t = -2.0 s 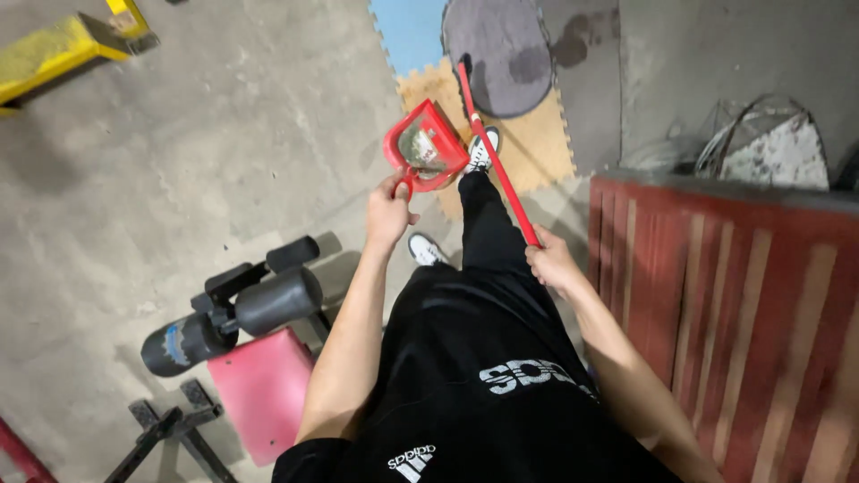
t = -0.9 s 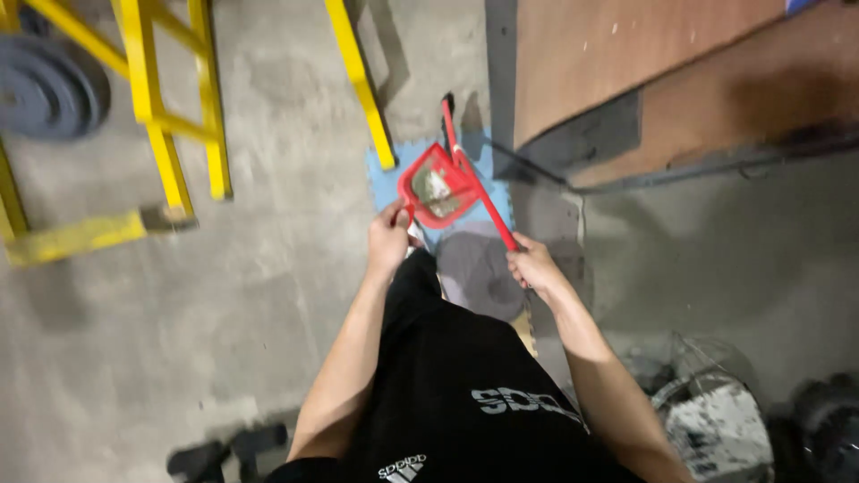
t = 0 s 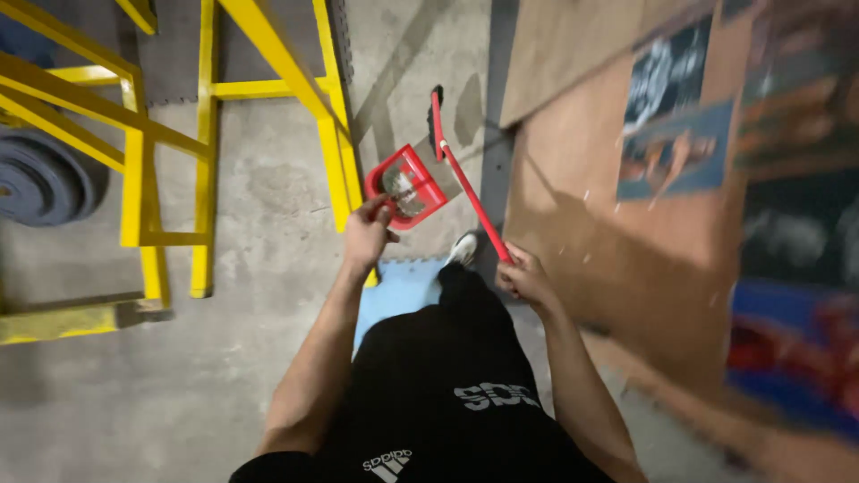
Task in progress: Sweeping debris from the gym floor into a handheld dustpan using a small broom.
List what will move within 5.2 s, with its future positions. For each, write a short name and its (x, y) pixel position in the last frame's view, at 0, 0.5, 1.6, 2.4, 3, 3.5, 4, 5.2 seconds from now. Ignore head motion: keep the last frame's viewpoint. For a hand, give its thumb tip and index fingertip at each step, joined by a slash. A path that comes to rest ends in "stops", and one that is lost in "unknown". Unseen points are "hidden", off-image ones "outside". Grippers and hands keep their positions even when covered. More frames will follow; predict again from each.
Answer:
red long-handled dustpan: (405, 189) (414, 57) outside outside outside outside outside outside
small red broom: (459, 174) (454, 42) outside outside outside outside outside outside
left hand: (387, 208)/(388, 196) (382, 82)/(379, 75) outside outside outside outside outside outside
right hand: (499, 265)/(498, 237) (515, 122)/(506, 107) outside outside outside outside outside outside

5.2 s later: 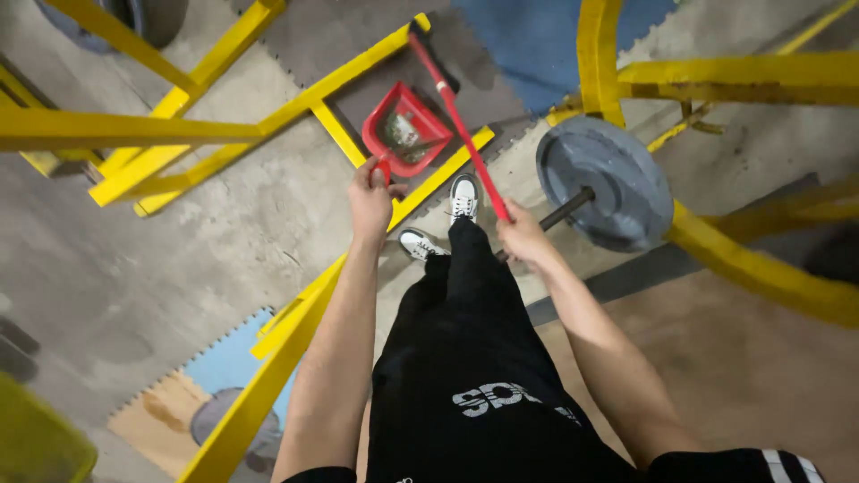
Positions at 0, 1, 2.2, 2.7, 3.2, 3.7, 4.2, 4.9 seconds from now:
red long-handled dustpan: (404, 133) (474, 66) outside outside outside outside outside outside
small red broom: (456, 118) (509, 73) outside outside outside outside outside outside
left hand: (379, 168)/(381, 158) (421, 73)/(426, 76) outside outside outside outside outside outside
right hand: (498, 223)/(491, 202) (551, 190)/(542, 163) outside outside outside outside outside outside

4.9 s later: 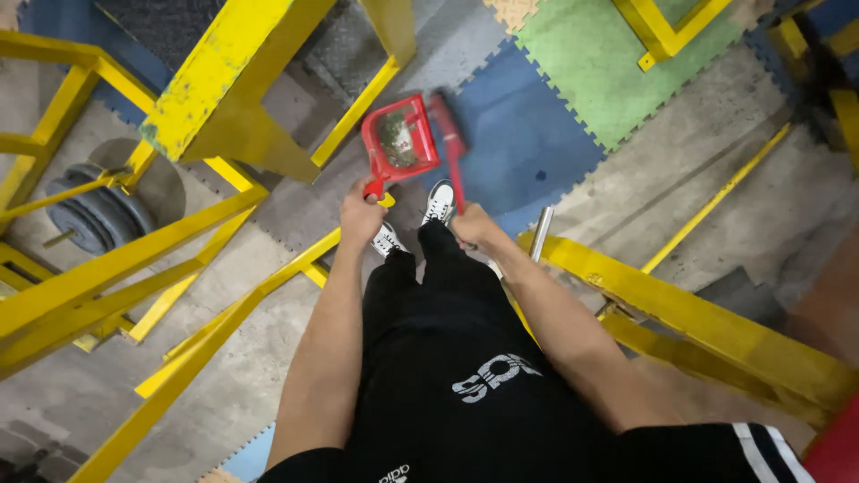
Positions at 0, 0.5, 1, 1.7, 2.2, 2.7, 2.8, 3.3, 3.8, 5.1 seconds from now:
red long-handled dustpan: (399, 140) (447, 127) (555, 94) (611, 41) (611, 24) (622, 8) (632, 1) outside outside outside
small red broom: (452, 152) (558, 127) (649, 202) (597, 140) (644, 157) (603, 102) (647, 113) (658, 98) (679, 65) outside
left hand: (381, 207)/(374, 179) (422, 168)/(427, 147) (495, 126)/(505, 110) (564, 53)/(577, 42) (572, 25)/(586, 16) (582, 5)/outside outside (593, 4)/outside outside outside
right hand: (462, 224)/(461, 230) (583, 240)/(585, 214) (617, 274)/(620, 260) (519, 172)/(522, 176) (577, 206)/(572, 200) (554, 202)/(551, 194) (588, 211)/(596, 192) (586, 147)/(583, 154) (690, 193)/(676, 169) (643, 68)/(641, 67)

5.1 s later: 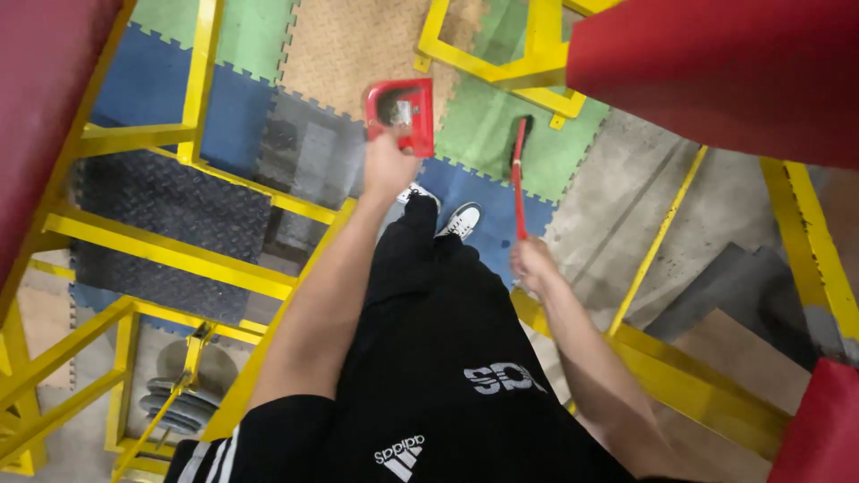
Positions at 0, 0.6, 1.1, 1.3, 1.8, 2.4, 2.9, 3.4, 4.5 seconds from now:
red long-handled dustpan: (400, 115) (342, 122) (280, 121) (270, 125) (285, 167) (298, 196) (326, 207) (337, 213) (347, 202)
small red broom: (517, 177) (409, 142) (336, 55) (286, 32) (281, 85) (227, 105) (351, 169) (287, 166) (359, 168)
left hand: (410, 148)/(411, 132) (333, 143)/(332, 133) (283, 159)/(280, 156) (300, 186)/(296, 186) (336, 201)/(340, 193) (358, 234)/(360, 219) (371, 231)/(361, 223) (396, 248)/(388, 245) (391, 239)/(399, 226)
right hand: (518, 246)/(516, 243) (479, 245)/(483, 213) (422, 127)/(412, 100) (371, 82)/(356, 70) (375, 94)/(371, 82) (303, 70)/(298, 70) (432, 139)/(437, 131) (374, 162)/(363, 151) (416, 132)/(422, 130)

